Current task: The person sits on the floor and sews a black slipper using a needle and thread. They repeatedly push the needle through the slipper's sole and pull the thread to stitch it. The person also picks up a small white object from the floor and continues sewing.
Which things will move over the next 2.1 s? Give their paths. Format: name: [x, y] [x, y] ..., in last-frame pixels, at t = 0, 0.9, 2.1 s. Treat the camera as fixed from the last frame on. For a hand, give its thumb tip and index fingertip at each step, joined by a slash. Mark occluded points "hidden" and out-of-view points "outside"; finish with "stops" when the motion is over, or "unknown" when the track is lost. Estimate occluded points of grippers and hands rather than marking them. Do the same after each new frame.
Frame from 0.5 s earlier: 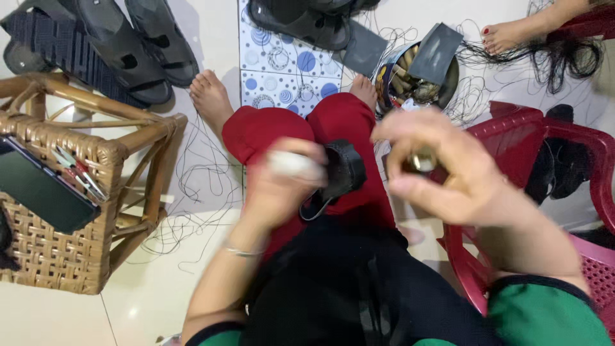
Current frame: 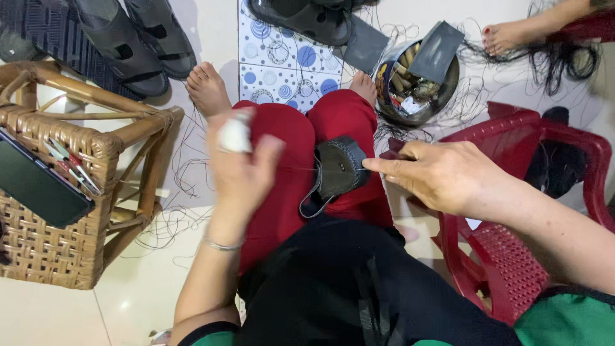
black slipper: [336, 171] [344, 166] [351, 169]
sewing awl needle with handle: [404, 159] [373, 168] [458, 167]
black sewing thread: [309, 183] [344, 172] [395, 170]
left hand: [269, 142]/[253, 117] [346, 184]/[337, 162] [341, 164]/[344, 132]
right hand: [397, 180]/[367, 159] [372, 175]/[378, 162] [452, 182]/[425, 142]

